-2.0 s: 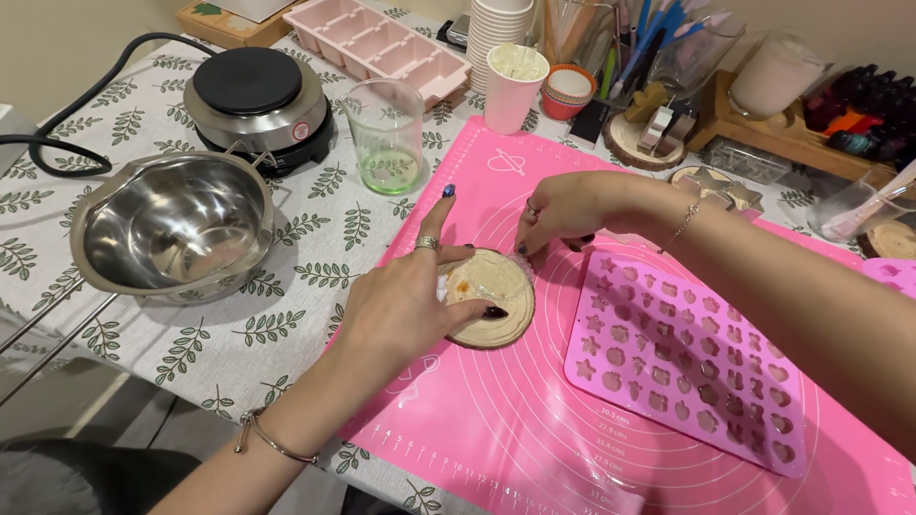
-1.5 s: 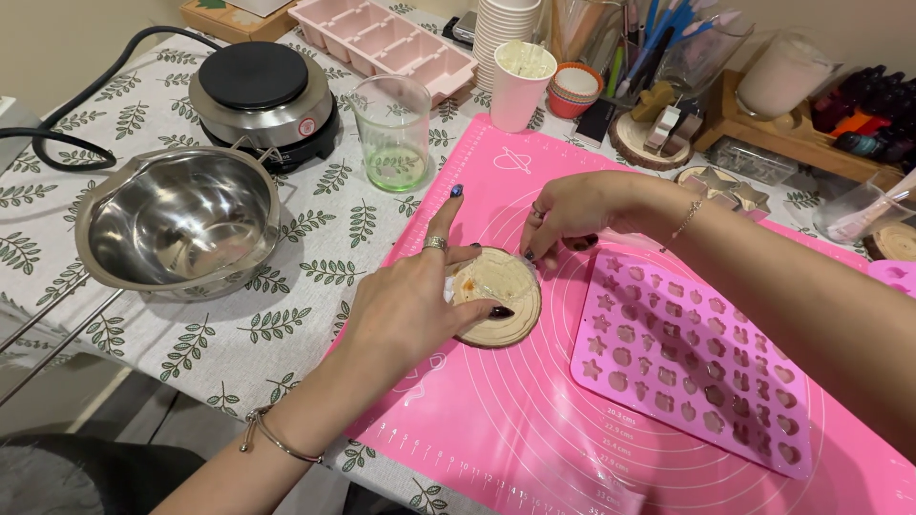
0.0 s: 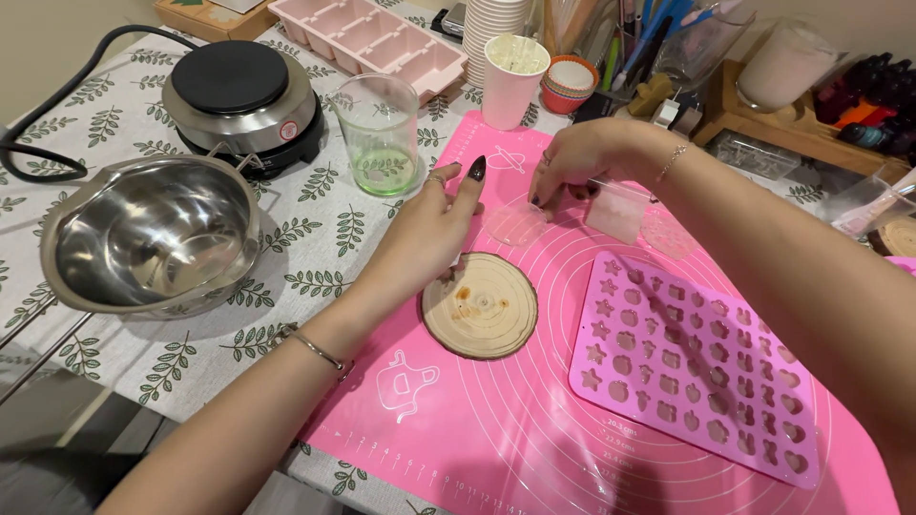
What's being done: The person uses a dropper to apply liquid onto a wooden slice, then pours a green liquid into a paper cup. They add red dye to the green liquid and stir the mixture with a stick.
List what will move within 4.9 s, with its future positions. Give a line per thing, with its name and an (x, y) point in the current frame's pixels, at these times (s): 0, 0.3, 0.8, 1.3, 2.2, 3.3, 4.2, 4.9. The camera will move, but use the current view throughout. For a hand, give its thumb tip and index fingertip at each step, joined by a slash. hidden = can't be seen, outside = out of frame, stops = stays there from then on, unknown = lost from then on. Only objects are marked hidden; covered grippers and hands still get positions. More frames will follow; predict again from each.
clear oval silicone stamp: (517, 223) (521, 208) (519, 169) (523, 176) stops
clear patterned silicone stamp: hidden hidden hidden (750, 264) (738, 264) (474, 315) (479, 312) (485, 312)
crumpled white tissue: hidden hidden hidden hidden (422, 274) (429, 331) (429, 326) (412, 312)
left hand: (477, 181)/(454, 170) (462, 178)/(448, 166) (457, 174)/(447, 165) (463, 189)/(451, 164) (461, 270)/(465, 210) (473, 355)/(443, 233) (473, 347)/(444, 233) (456, 306)/(428, 218)
right hand: (539, 199)/(542, 208) (541, 183)/(542, 189) (547, 152)/(549, 160) (616, 165)/(624, 157) (763, 286)/(775, 250) (514, 119)/(514, 127) outside outside

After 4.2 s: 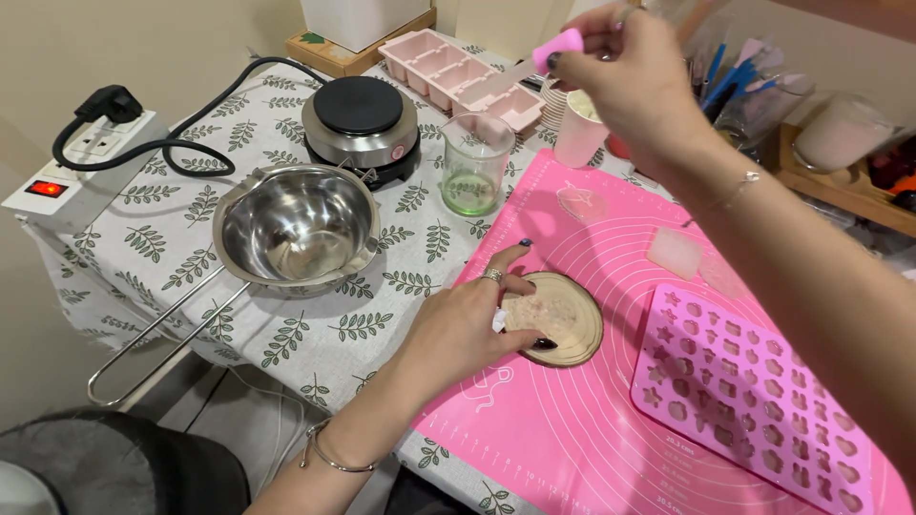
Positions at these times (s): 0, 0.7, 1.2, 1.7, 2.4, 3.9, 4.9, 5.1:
crumpled white tissue: (498, 320) (488, 304) (488, 295) (480, 289) hidden (419, 343) (462, 379) (475, 390)
dropper with pink bulb: (544, 59) hidden hidden (717, 1) (613, 121) hidden (642, 232) (642, 232)
paper cup with white inside: hidden (602, 9) (602, 4) outside (461, 278) (458, 308) (512, 349) (522, 359)
clear plastic beaker: (474, 166) (474, 166) (474, 166) (474, 166) (474, 166) (469, 165) (626, 343) (617, 358)
left hand: (535, 343)/(519, 241) (527, 304)/(510, 226) (521, 290)/(499, 227) (525, 286)/(503, 216) (490, 325)/(443, 234) (480, 349)/(439, 272) (523, 410)/(485, 311) (528, 423)/(478, 359)
right hand: (557, 56)/(564, 40) (620, 6)/outside outside outside (616, 113)/(602, 96) (463, 168)/(492, 126) (620, 390)/(609, 276) (629, 410)/(600, 296)

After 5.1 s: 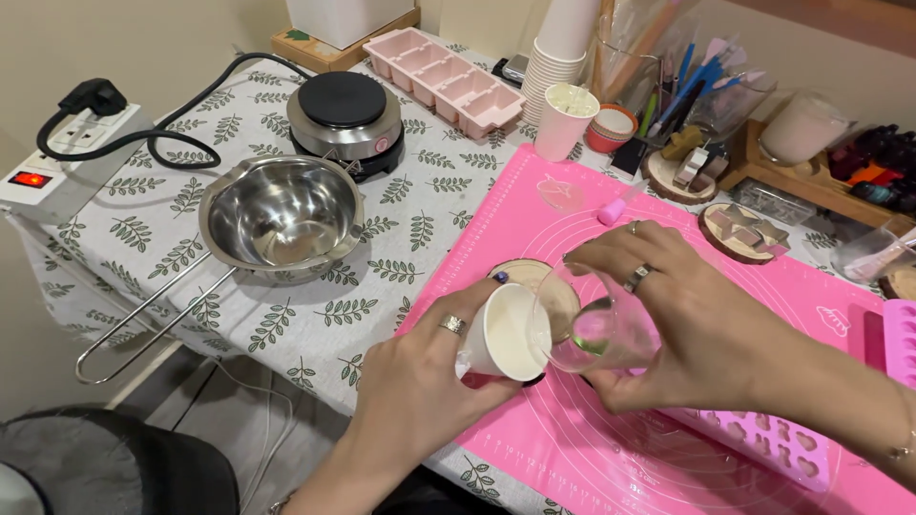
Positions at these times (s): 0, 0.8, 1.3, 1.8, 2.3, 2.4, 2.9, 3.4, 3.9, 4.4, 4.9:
crumpled white tissue: (464, 363) (465, 374) (464, 374) (460, 375) (459, 374) (459, 373) (455, 372) (463, 380) (456, 374) (454, 375) (438, 390)
paper cup with white inside: (508, 333) (510, 345) (511, 344) (508, 344) (507, 342) (507, 341) (504, 337) (513, 343) (505, 337) (505, 337) (495, 365)
clear plastic beaker: (594, 323) (572, 336) (569, 333) (573, 328) (574, 324) (575, 322) (583, 318) (622, 321) (610, 321) (611, 198) (467, 140)
left hand: (515, 392)/(466, 334) (515, 390)/(486, 298) (522, 391)/(487, 295) (529, 394)/(485, 291) (527, 394)/(482, 297) (526, 390)/(485, 301) (525, 385)/(477, 290) (536, 396)/(487, 294) (530, 382)/(484, 291) (526, 383)/(479, 290) (511, 418)/(476, 306)
right hand: (607, 372)/(577, 267) (575, 383)/(548, 271) (588, 390)/(540, 261) (584, 383)/(544, 265) (587, 381)/(548, 258) (591, 376)/(553, 257) (595, 371)/(559, 251) (598, 337)/(578, 256) (612, 373)/(585, 261) (615, 198)/(596, 161) (454, 121)/(489, 81)

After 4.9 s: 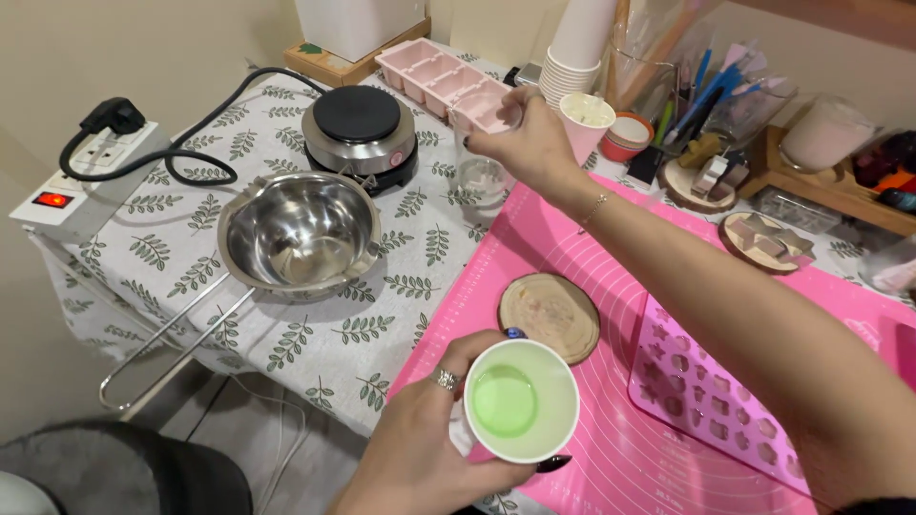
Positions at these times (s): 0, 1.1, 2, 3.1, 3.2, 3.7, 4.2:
crumpled white tissue: (459, 429) (450, 401) (510, 420) (510, 402) stops
paper cup with white inside: (520, 403) (497, 361) (561, 388) (562, 370) (561, 365) (564, 362) (552, 357)
clear plastic beaker: (487, 160) (522, 146) (596, 352) (618, 343) (615, 336) (608, 335) (593, 335)
left hand: (537, 463)/(498, 339) (520, 414)/(475, 312) (593, 451)/(531, 324) (585, 428)/(527, 315) (584, 424)/(530, 310) (585, 419)/(530, 310) (589, 409)/(525, 310)
right hand: (473, 141)/(508, 100) (529, 148)/(545, 80) (642, 426)/(594, 329) (674, 397)/(527, 319) (673, 384)/(521, 314) (650, 394)/(524, 297) (605, 400)/(549, 284)

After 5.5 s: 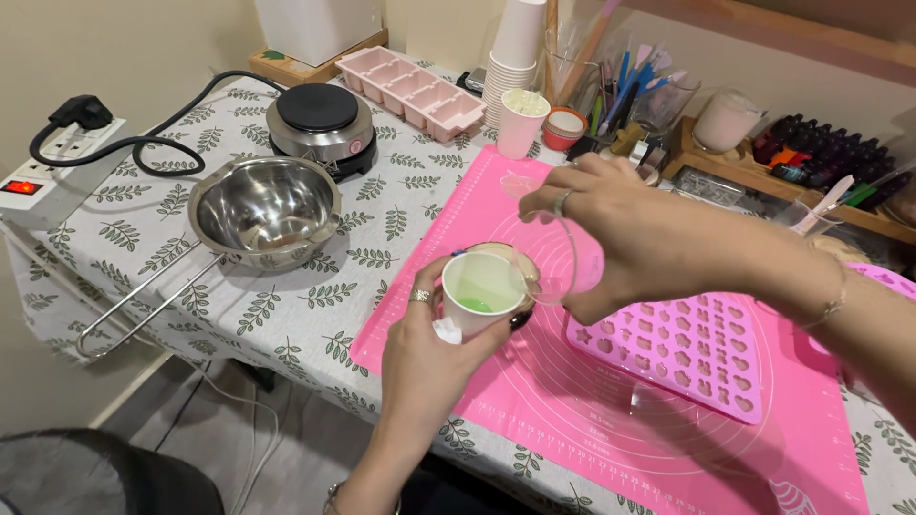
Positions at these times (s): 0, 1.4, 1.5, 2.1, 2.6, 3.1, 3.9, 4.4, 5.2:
crumpled white tissue: (447, 330) (443, 346) (463, 364) (495, 388) (469, 390) (503, 205) (475, 203) (462, 212) (470, 206)
paper cup with white inside: (482, 292) (483, 306) (512, 328) (545, 357) (526, 334) stops
clear plastic beaker: (560, 257) (441, 149) stops
left hand: (506, 326)/(452, 259) (499, 355)/(457, 272) (525, 379)/(490, 290) (549, 410)/(529, 318) (522, 428)/(500, 302) (543, 208)/(546, 180) (501, 203)/(500, 157) (492, 214)/(484, 165) (500, 203)/(494, 151)
right hand: (578, 304)/(523, 205) (556, 200)/(556, 147) (654, 270)/(648, 206) outside (901, 482)/outside (870, 218)/(878, 200) (849, 145)/(831, 146) (827, 142)/(821, 129) (859, 80)/(844, 80)

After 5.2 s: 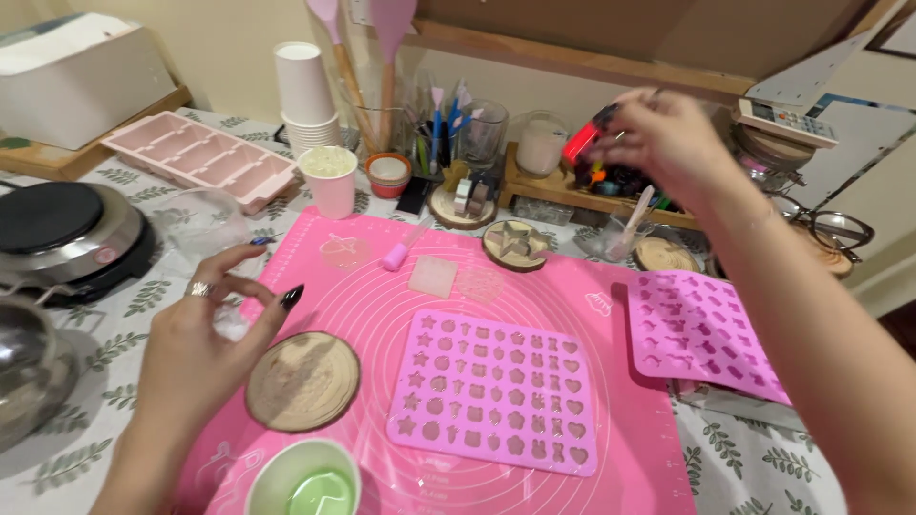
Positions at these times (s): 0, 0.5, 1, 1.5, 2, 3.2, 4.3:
crumpled white tissue: (230, 323) (240, 399) hidden hidden hidden hidden hidden
small red dye bottle: (581, 145) (426, 357) (387, 423) (397, 390) (372, 360) (377, 239) (347, 46)
black bottle cap: (605, 117) (403, 310) (352, 409) (351, 373) (335, 347) hidden (292, 290)
left hand: (278, 306)/(251, 248) (329, 383)/(337, 296) (347, 430)/(335, 391) (297, 385)/(330, 337) (326, 350)/(320, 340) (357, 271)/(363, 232) (350, 75)/(339, 56)
right hand: (626, 104)/(617, 104) (424, 309)/(394, 288) (396, 420)/(373, 442) (406, 399)/(393, 356) (373, 383)/(365, 342) (389, 248)/(384, 223) outside

